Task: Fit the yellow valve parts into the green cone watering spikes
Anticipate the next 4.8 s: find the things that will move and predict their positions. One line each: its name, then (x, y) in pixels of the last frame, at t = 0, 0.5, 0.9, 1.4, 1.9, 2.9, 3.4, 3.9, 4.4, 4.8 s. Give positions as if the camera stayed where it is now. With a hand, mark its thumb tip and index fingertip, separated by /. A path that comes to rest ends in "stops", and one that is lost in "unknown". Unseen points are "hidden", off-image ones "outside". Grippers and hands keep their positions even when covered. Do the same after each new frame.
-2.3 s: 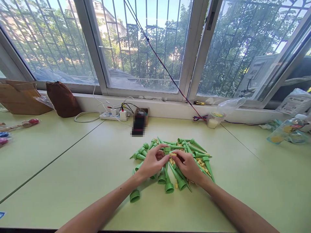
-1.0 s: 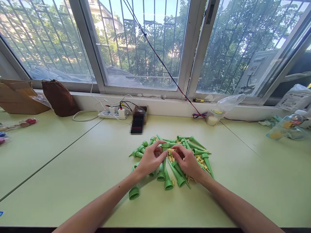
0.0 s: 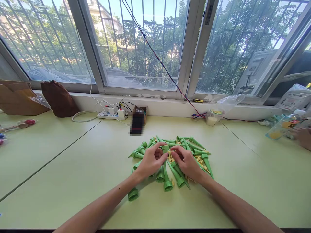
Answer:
green cone watering spike: (164, 148) (165, 148) (165, 148) (165, 149) (166, 149) (164, 148) (160, 141) stops
left hand: (169, 153)/(169, 147) (170, 153)/(169, 147) (170, 153)/(169, 147) (170, 154)/(170, 148) (170, 156)/(172, 149) (168, 154)/(166, 151) (168, 155)/(166, 157) (167, 155)/(168, 155) stops
right hand: (172, 152)/(171, 153) (171, 153)/(171, 154) (171, 153)/(171, 157) (173, 152)/(176, 161) (175, 151)/(180, 161) (178, 147)/(182, 157) (177, 148)/(175, 150) (172, 156)/(169, 157) (169, 160)/(167, 159) (171, 155)/(167, 151)

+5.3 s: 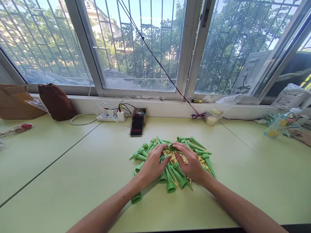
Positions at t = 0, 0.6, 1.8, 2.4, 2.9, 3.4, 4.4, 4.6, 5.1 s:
green cone watering spike: (171, 147) (167, 149) (159, 143) (161, 144) (162, 144) (162, 145) (167, 150) stops
left hand: (170, 155)/(170, 148) (165, 152)/(168, 150) (167, 148)/(163, 140) (168, 148)/(163, 143) (169, 148)/(164, 144) (169, 149)/(164, 144) (173, 156)/(170, 149) (173, 158)/(171, 150) (172, 157)/(172, 150)
right hand: (177, 154)/(171, 147) (175, 159)/(169, 146) (175, 156)/(172, 160) (177, 155)/(175, 159) (178, 155)/(176, 159) (177, 155)/(173, 158) (177, 153)/(174, 154) stops

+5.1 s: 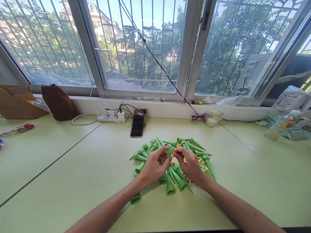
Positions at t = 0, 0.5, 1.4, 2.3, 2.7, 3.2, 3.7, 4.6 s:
left hand: (172, 158)/(172, 151) (173, 157)/(170, 152) (177, 161)/(174, 158) (172, 153)/(167, 154) stops
right hand: (176, 154)/(174, 155) (176, 153)/(174, 155) (177, 153)/(174, 154) (175, 154)/(172, 149) (175, 155)/(171, 152) (174, 155)/(172, 157) (175, 155)/(176, 162) (175, 153)/(177, 162)

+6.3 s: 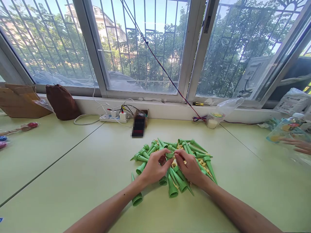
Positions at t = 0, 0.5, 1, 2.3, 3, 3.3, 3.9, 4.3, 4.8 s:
left hand: (174, 159)/(172, 158) (173, 154)/(167, 155) (173, 156)/(169, 156) (173, 153)/(167, 154) (175, 158)/(172, 156) (175, 159)/(173, 156) (176, 161)/(175, 159) (175, 156)/(171, 157) (174, 155)/(170, 156)

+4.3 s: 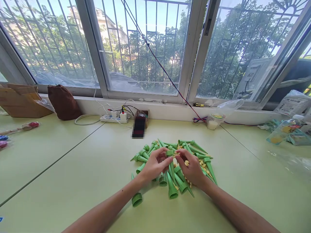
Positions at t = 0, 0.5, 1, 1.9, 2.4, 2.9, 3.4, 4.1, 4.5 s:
right hand: (177, 156)/(175, 154) (177, 156)/(177, 159) (178, 157)/(178, 162) (178, 156)/(181, 165) (176, 156)/(179, 165) (175, 158)/(179, 165) (175, 158)/(182, 166) stops

